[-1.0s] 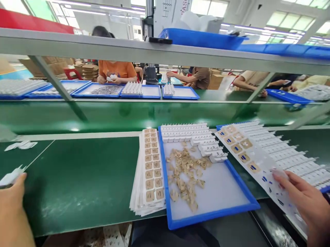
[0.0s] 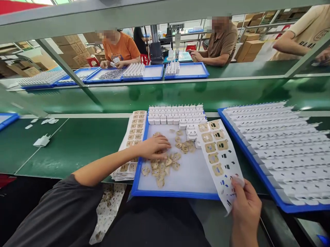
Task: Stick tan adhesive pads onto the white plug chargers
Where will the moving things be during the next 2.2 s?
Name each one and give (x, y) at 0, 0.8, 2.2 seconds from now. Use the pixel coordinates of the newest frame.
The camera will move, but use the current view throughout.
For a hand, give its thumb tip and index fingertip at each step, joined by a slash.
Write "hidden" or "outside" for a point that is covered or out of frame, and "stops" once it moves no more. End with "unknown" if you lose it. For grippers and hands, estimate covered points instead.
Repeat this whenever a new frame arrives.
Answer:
bunch of tan pad scraps: (161, 163) (158, 151) (42, 182)
left hand: (166, 160)/(173, 151) (170, 180)/(173, 182) (21, 179)/(30, 179)

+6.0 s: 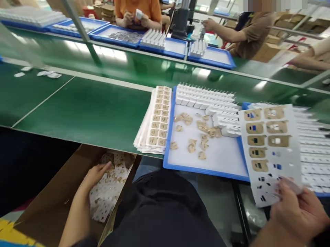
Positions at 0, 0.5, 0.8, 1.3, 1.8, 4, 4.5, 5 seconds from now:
partly used sheet of tan pads: hidden (268, 156) (259, 160) (256, 160) (263, 166) (252, 152) (258, 157) (263, 162)
bunch of tan pad scraps: (184, 119) (184, 119) (186, 121) (187, 118) (205, 127) hidden hidden hidden
left hand: (111, 163)/(112, 165) (178, 146)/(177, 145) (187, 121)/(186, 120) (194, 117)/(191, 117) (213, 124)/(211, 125) unknown

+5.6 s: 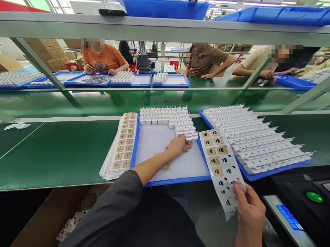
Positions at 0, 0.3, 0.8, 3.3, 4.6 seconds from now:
partly used sheet of tan pads: (222, 168) (224, 172) (219, 178) (205, 165) (224, 178)
bunch of tan pad scraps: (187, 145) (184, 146) (172, 142) hidden hidden
bunch of tan pad scraps: (166, 165) (166, 165) (166, 165) (166, 165) (170, 157)
left hand: (190, 146)/(183, 140) (186, 144)/(184, 145) (169, 143)/(173, 141) (94, 202)/(105, 196) (176, 147)/(173, 150)
right hand: (235, 184)/(234, 182) (235, 183)/(234, 181) (226, 184)/(226, 182) (208, 169)/(213, 167) (232, 186)/(232, 184)

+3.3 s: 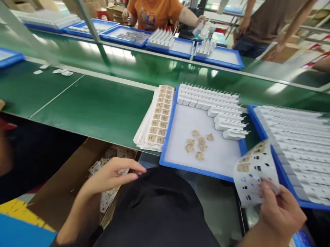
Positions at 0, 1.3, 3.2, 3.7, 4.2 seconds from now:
partly used sheet of tan pads: (255, 175) (274, 196) hidden hidden hidden
bunch of tan pad scraps: (198, 145) (204, 148) hidden hidden hidden
left hand: (137, 170)/(144, 167) (217, 142)/(210, 143) (103, 186)/(109, 188) (103, 186)/(109, 185) (101, 182)/(105, 181)
right hand: (262, 182)/(267, 181) (289, 212)/(280, 206) unknown

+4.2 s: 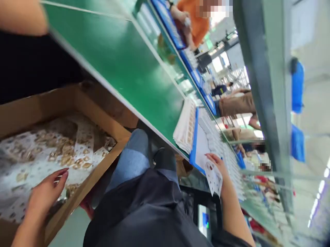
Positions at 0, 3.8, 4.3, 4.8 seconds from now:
partly used sheet of tan pads: hidden hidden (183, 117) (202, 92)
blue tray partly filled with chargers: (205, 141) (197, 123) (143, 75) (119, 71)
left hand: (69, 170)/(71, 170) (192, 142)/(183, 125) (108, 47)/(106, 41) unknown

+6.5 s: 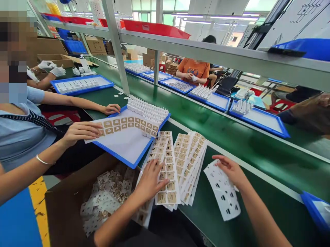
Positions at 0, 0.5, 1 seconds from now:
partly used sheet of tan pads: (223, 189) (217, 198) (207, 163)
stack of tan pad sheets: (173, 168) (179, 163) (178, 170)
left hand: (167, 179)/(165, 165) (186, 161)/(182, 148) (176, 151)/(176, 146)
right hand: (216, 162)/(213, 158) (215, 173)/(210, 168) (216, 162)/(212, 158)

